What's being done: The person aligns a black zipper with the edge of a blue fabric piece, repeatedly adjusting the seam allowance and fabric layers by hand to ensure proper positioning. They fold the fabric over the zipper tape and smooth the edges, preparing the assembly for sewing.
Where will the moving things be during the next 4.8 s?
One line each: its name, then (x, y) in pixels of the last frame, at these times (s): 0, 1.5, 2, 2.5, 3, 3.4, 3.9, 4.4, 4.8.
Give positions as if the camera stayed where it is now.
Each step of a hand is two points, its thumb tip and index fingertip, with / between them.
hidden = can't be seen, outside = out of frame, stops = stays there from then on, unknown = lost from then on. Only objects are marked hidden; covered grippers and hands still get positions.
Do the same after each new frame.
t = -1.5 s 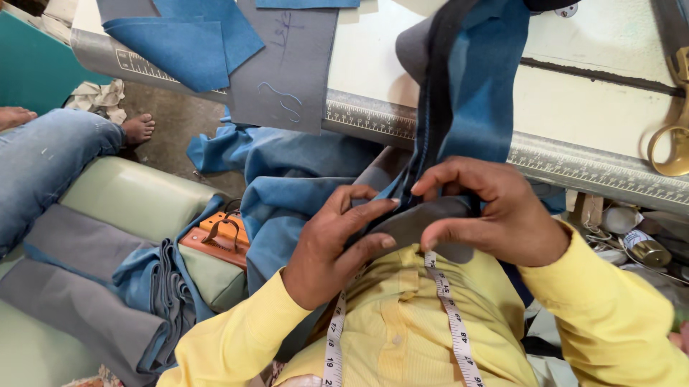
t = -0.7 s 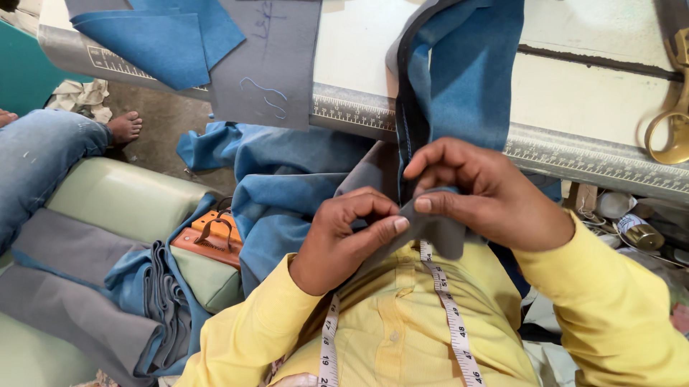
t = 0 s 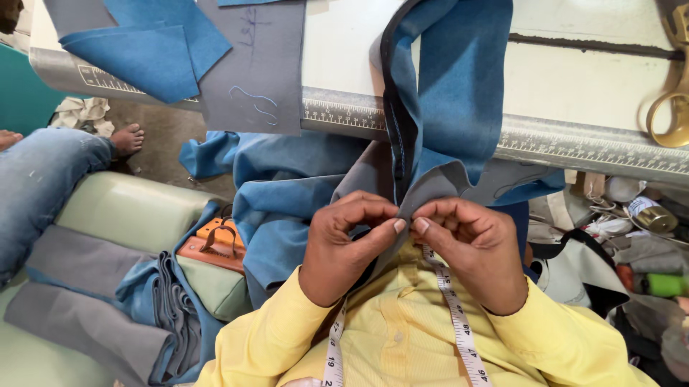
blue and grey fabric piece with black zipper: (431, 156) (429, 161) (436, 162) (431, 161) (418, 149) (444, 146) (440, 149) (440, 146) (435, 150)
left hand: (398, 226)/(398, 218) (388, 202)/(388, 202) (402, 208)/(399, 211) (396, 201)/(395, 204) (384, 178)/(384, 178) (421, 229)/(422, 217) (418, 236)/(417, 226) (403, 217)/(402, 203) (405, 211)/(400, 203)
right hand: (423, 226)/(417, 220) (437, 270)/(435, 266) (417, 243)/(420, 221) (426, 253)/(418, 245) (433, 266)/(422, 251) (436, 214)/(434, 204) (420, 192)/(427, 199) (434, 198)/(428, 199) (424, 204)/(424, 200)

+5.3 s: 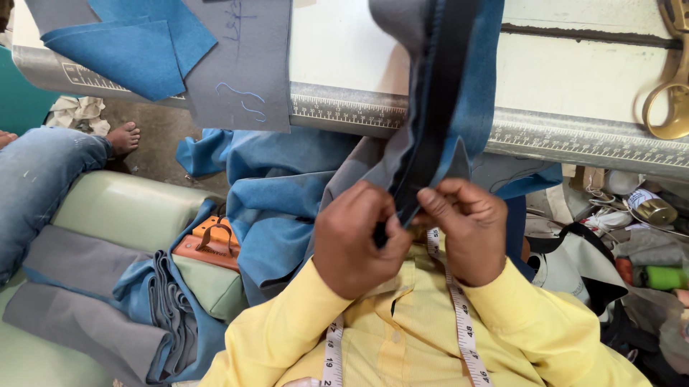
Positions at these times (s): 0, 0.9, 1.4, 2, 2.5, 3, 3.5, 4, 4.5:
blue and grey fabric piece with black zipper: (433, 148) (431, 149) (435, 150) (434, 144) (415, 148) (412, 162) stops
left hand: (392, 221)/(387, 214) (386, 237)/(386, 232) (381, 258)/(381, 259) (398, 227)/(389, 205) (373, 235)/(372, 223) (364, 241)/(380, 212) (375, 229)/(379, 221) (380, 229)/(382, 223) (367, 214)/(369, 211)
right hand: (426, 195)/(425, 195) (432, 183)/(430, 187) (430, 177)/(436, 182) (438, 185)/(427, 180) (434, 199)/(421, 167) (437, 240)/(419, 230) (421, 215)/(424, 209) (402, 230)/(399, 221) (407, 242)/(411, 239)

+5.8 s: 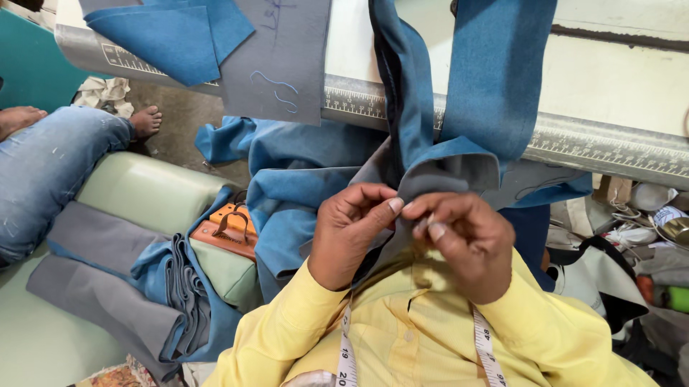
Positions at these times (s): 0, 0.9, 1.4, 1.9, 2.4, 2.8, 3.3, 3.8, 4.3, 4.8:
blue and grey fabric piece with black zipper: (441, 153) (440, 154) (449, 183) (450, 162) (451, 154) (444, 156) (448, 153) (445, 154) (449, 147) (449, 146)
left hand: (396, 206)/(396, 199) (391, 194)/(398, 184) (359, 169)/(339, 150) (398, 196)/(402, 176) (387, 205)/(387, 190) (405, 218)/(399, 209) (389, 215)/(391, 214) (387, 241)/(388, 235) (397, 248)/(390, 247) (425, 239)/(406, 202)
right hand: (435, 226)/(433, 221) (424, 205)/(420, 214) (450, 206)/(435, 192) (428, 213)/(436, 209) (432, 192)/(433, 166) (423, 191)/(432, 191) (432, 187)/(438, 177) (429, 187)/(436, 177) (432, 181)/(449, 151) (436, 178)/(440, 168)

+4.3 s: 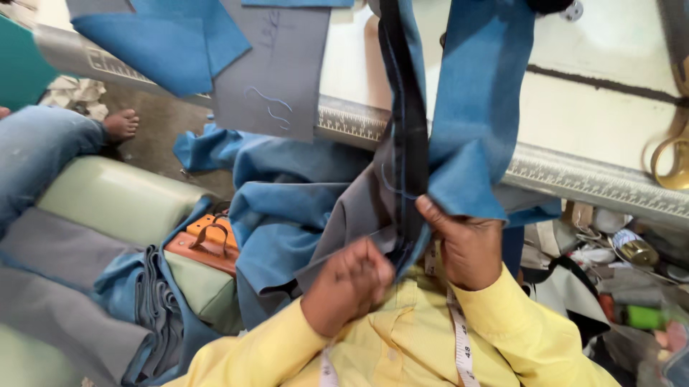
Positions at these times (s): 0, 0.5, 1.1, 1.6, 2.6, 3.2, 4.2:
left hand: (387, 266)/(380, 265) (416, 259)/(400, 223) (375, 239)/(377, 244) (365, 250)/(361, 245) (380, 228)/(383, 223) (387, 249)/(390, 255) (369, 224)/(331, 165)
right hand: (423, 203)/(439, 175) (427, 200)/(431, 191) (427, 197)/(435, 183) (427, 199)/(435, 187) (424, 201)/(431, 184) (417, 206)/(426, 189) (439, 203)/(433, 191)

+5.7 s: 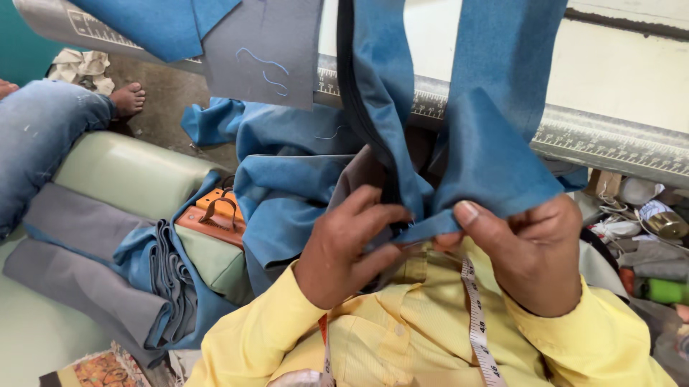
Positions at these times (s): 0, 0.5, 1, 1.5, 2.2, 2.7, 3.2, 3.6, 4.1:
blue and grey fabric piece with black zipper: (458, 172) (439, 140) (443, 154) (430, 153) (438, 144) (437, 155) (439, 150) (439, 151) (435, 155)
left hand: (396, 248)/(400, 217) (395, 224)/(401, 220) (407, 229)/(405, 222) (396, 213)/(392, 214) (397, 183)/(400, 181) (377, 178)/(377, 159) (402, 187)/(406, 174) (401, 220)/(400, 204) (407, 214)/(398, 206)
right hand: (467, 206)/(456, 197) (441, 224)/(438, 210) (426, 224)/(425, 215) (439, 227)/(438, 223) (409, 228)/(423, 196) (432, 199)/(435, 185) (421, 215)/(428, 187) (435, 196)/(432, 192) (424, 205)/(419, 200)

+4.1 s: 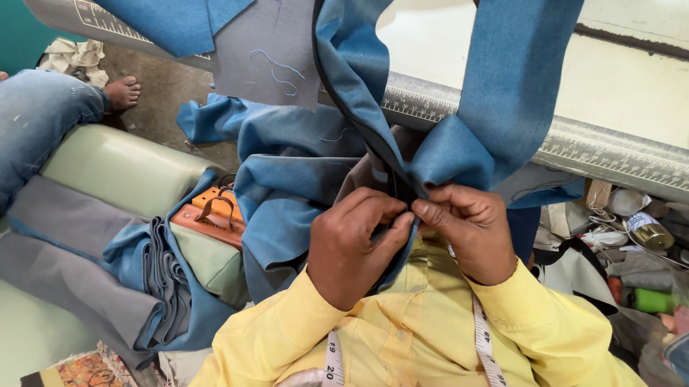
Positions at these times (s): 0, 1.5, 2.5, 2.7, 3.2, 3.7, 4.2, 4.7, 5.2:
blue and grey fabric piece with black zipper: (436, 159) (425, 168) (434, 166) (419, 155) (418, 167) (417, 165) (420, 166) (427, 168) (407, 155)
left hand: (408, 219)/(399, 210) (346, 225)/(346, 208) (397, 233)/(378, 224) (394, 232)/(385, 225) (384, 227)/(391, 224) (391, 230)/(393, 224) (395, 233)/(399, 228) (391, 211)/(388, 216) (353, 173)/(351, 182)
right hand: (423, 209)/(418, 204) (420, 211)/(427, 215) (437, 197)/(425, 203) (442, 183)/(425, 174) (413, 233)/(410, 224) (476, 287)/(465, 278) (420, 238)/(419, 230) (436, 223)/(431, 221) (437, 301)/(426, 293)

